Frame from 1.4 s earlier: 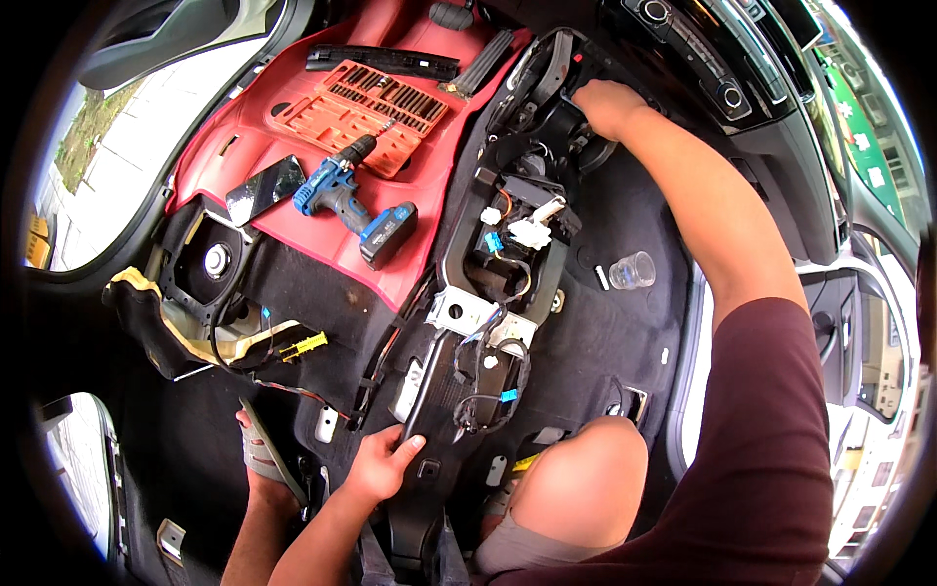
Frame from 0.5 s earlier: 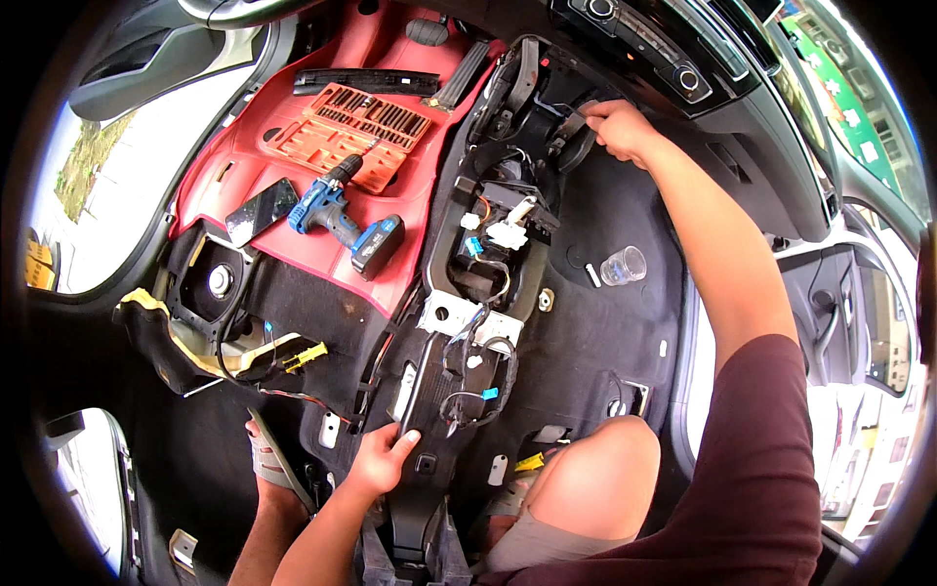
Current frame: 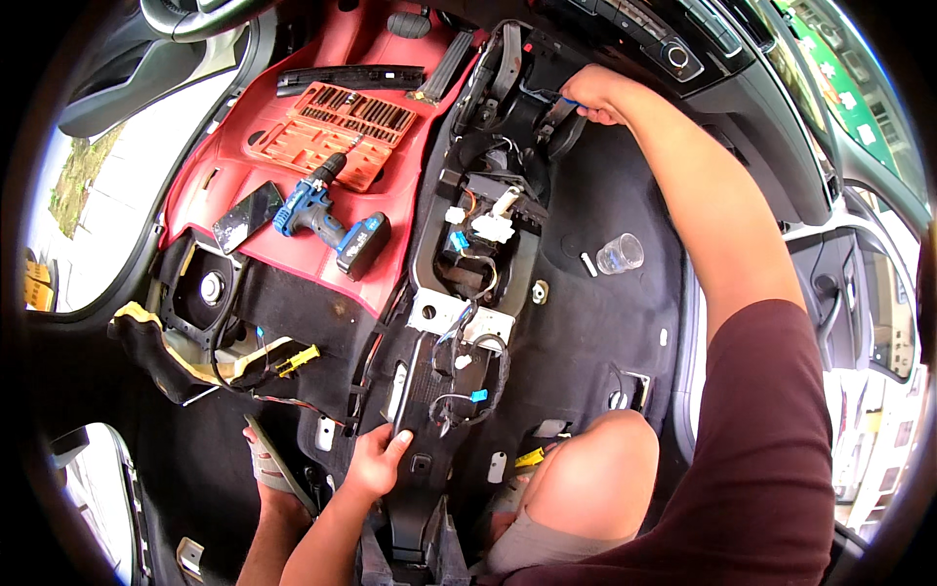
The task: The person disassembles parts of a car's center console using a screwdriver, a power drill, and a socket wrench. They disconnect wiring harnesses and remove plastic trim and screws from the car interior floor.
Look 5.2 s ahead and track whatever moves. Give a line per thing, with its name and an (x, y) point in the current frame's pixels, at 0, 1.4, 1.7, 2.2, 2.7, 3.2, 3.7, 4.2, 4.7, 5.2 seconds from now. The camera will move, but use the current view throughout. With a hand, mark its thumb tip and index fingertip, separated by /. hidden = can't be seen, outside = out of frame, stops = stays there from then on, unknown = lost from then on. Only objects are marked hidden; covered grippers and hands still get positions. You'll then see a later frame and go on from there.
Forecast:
blue-handled pry tool: (562, 101) (554, 99) (551, 100) (554, 102) (556, 106) (557, 109) (586, 146) (583, 306) (581, 318) (581, 318)
left hand: (409, 433)/(405, 443) (405, 432)/(403, 443) (407, 433)/(405, 440) (409, 432)/(406, 440) (409, 433)/(406, 443) (407, 432)/(403, 443) (403, 430)/(402, 438) (386, 429)/(387, 437) (385, 434)/(380, 449) (404, 447)/(401, 452)
right hand: (564, 97)/(561, 102) (572, 106)/(563, 108) (575, 106)/(571, 105) (580, 117)/(575, 113) (579, 134)/(578, 132) (582, 130)/(575, 122) (586, 162)/(583, 151) (582, 311)/(586, 300) (526, 162)/(528, 140) (477, 122)/(486, 123)

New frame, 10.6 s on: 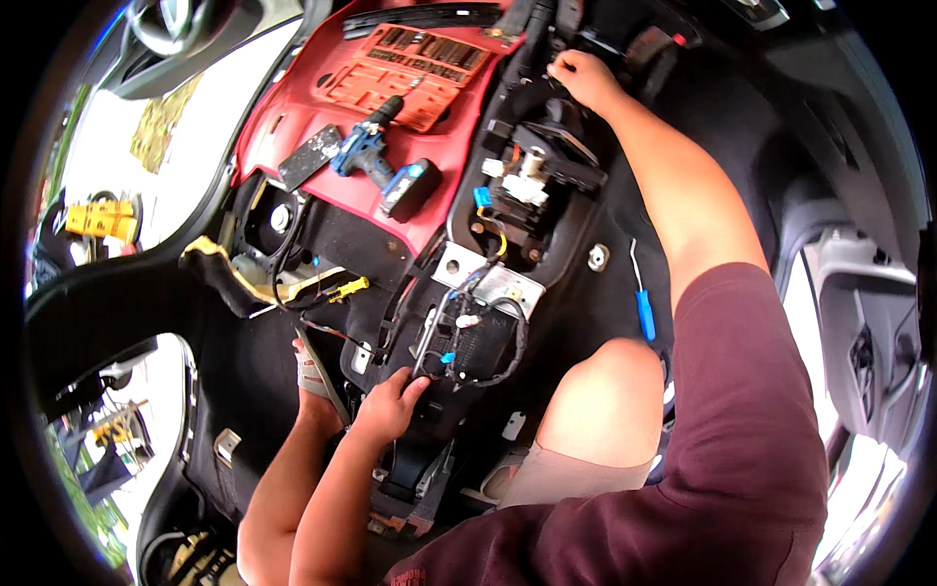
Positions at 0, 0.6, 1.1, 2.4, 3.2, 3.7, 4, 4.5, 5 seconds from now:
blue cordless drill: (375, 161) (375, 161) (375, 161) (351, 168) (642, 506) (558, 530) (550, 525) (550, 525) (599, 501)
left hand: (423, 381)/(412, 378) (389, 373)/(383, 363) (338, 353)/(336, 341) (377, 180)/(376, 187) (502, 496)/(521, 481) (462, 550)/(456, 548) (447, 539)/(429, 545) (447, 543)/(425, 548) (450, 512)/(432, 515)
right hand: (545, 70)/(555, 72) (706, 346)/(707, 340) (637, 448)/(643, 436) (513, 352)/(508, 329) (666, 520)/(637, 430) (494, 557)/(471, 534) (484, 559)/(469, 536) (476, 560)/(471, 537) (592, 446)/(575, 449)

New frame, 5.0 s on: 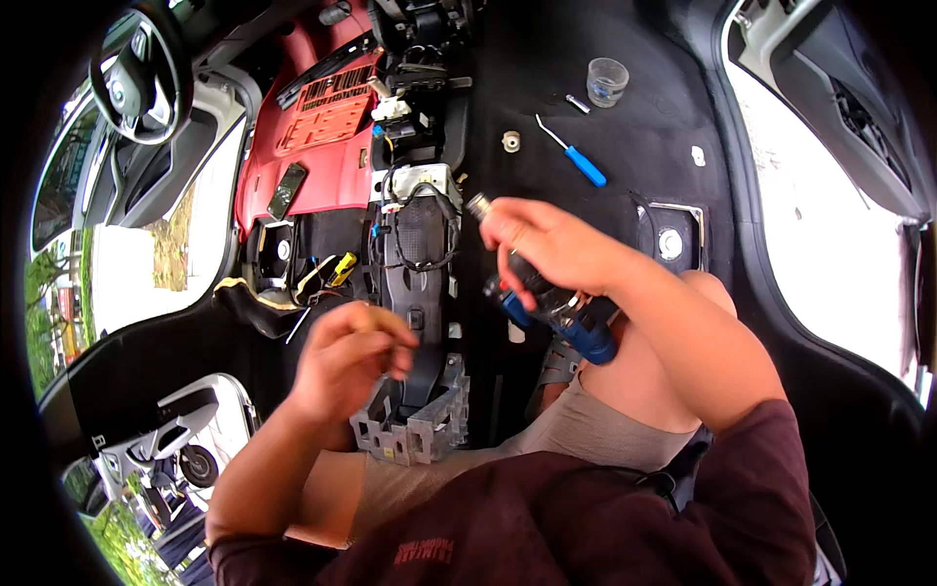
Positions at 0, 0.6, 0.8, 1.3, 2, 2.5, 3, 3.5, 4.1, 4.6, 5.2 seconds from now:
blue cordless drill: (553, 300) (572, 267) (566, 238) (564, 222) (560, 222) (560, 222) (561, 219) (558, 219) (555, 229) (541, 212) (517, 317)
left hand: (371, 330)/(361, 344) (578, 323)/(553, 302) (588, 283)/(554, 284) (587, 263)/(555, 257) (505, 224)/(515, 231) (491, 205)/(499, 213) (496, 193)/(502, 204) (491, 196)/(498, 205) (518, 241)/(517, 253) (509, 261)/(523, 262) (418, 288)/(444, 292)
right hand: (485, 220)/(495, 250) (607, 142)/(584, 156) (615, 221)/(603, 223) (557, 201)/(556, 225) (543, 222)/(545, 235) (543, 222)/(543, 235) (553, 210)/(551, 226) (545, 223)/(553, 235) (575, 215)/(587, 237) (575, 203)/(595, 231) (572, 266)/(578, 299)

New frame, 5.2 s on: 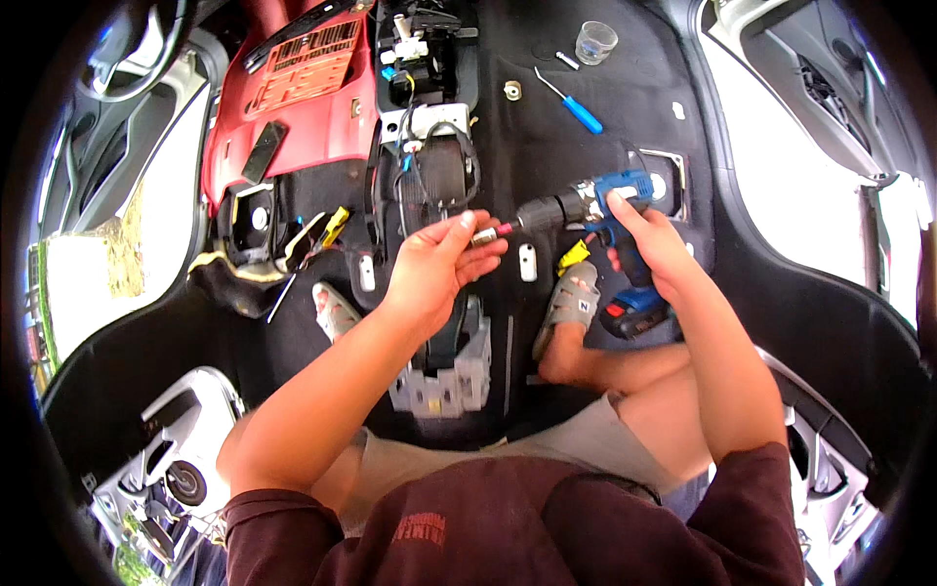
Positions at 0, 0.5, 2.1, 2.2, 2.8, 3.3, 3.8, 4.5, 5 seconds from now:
blue cordless drill: (615, 223) (512, 403) (500, 387) (513, 367) (579, 184) (564, 182) stops
chrome ratchet wrench: hidden (403, 338) (403, 338) (403, 338) (403, 338) (403, 338) (400, 312) (336, 279) (546, 326)
left hand: (466, 218)/(488, 223) (345, 346)/(369, 322) (388, 369)/(388, 376) (385, 362)/(391, 370) (408, 373)/(406, 373) (388, 350)/(390, 365) (401, 319)/(397, 321) (347, 338)/(345, 328) (426, 409)/(432, 373)
right hand: (614, 195)/(609, 228) (537, 268)/(528, 304) (537, 299)/(536, 318) (541, 289)/(537, 309) (611, 166)/(591, 177) (601, 162)/(600, 169) (558, 185)/(550, 182) (432, 347)/(402, 300) (549, 295)/(530, 324)

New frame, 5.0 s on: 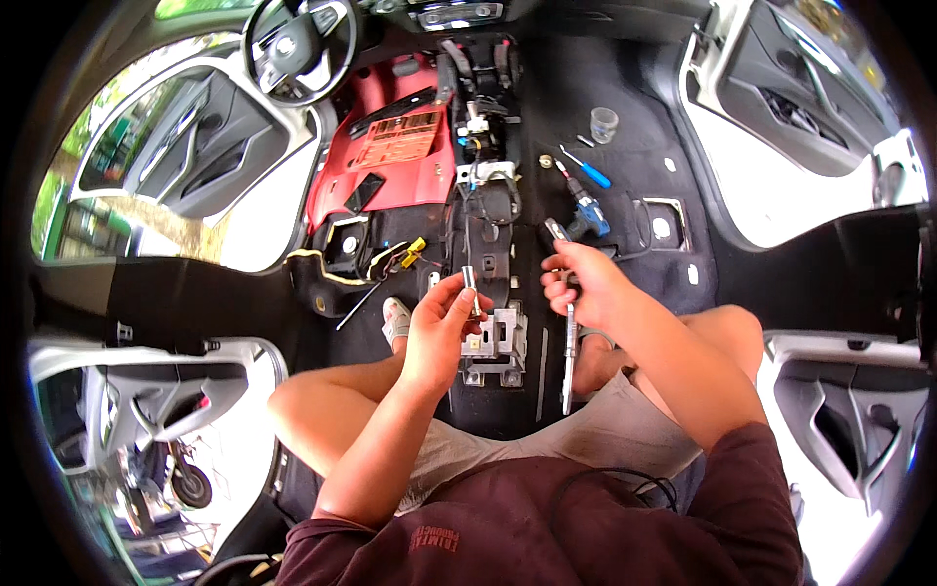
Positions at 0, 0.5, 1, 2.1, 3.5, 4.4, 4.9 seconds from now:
chrome ratchet wrench: (568, 315) (592, 431) (513, 342) (508, 247) (546, 213) (566, 207) (557, 208)
chrome deep socket: (471, 290) (455, 285) (443, 276) (482, 257) (525, 202) (536, 203) (543, 204)
long metal extension bar: (359, 305) (359, 305) (359, 305) (359, 305) (359, 305) (365, 314) (355, 324)
left hand: (468, 292)/(476, 277) (446, 275)/(451, 274) (424, 260)/(438, 265) (469, 249)/(475, 253) (434, 260)/(445, 257) (371, 323)/(365, 317) (357, 339)/(354, 342)
right hand: (555, 245)/(544, 267) (554, 400)/(558, 407) (507, 304)/(505, 300) (483, 218)/(471, 238) (533, 199)/(531, 205) (551, 195)/(555, 205) (542, 198)/(547, 204)

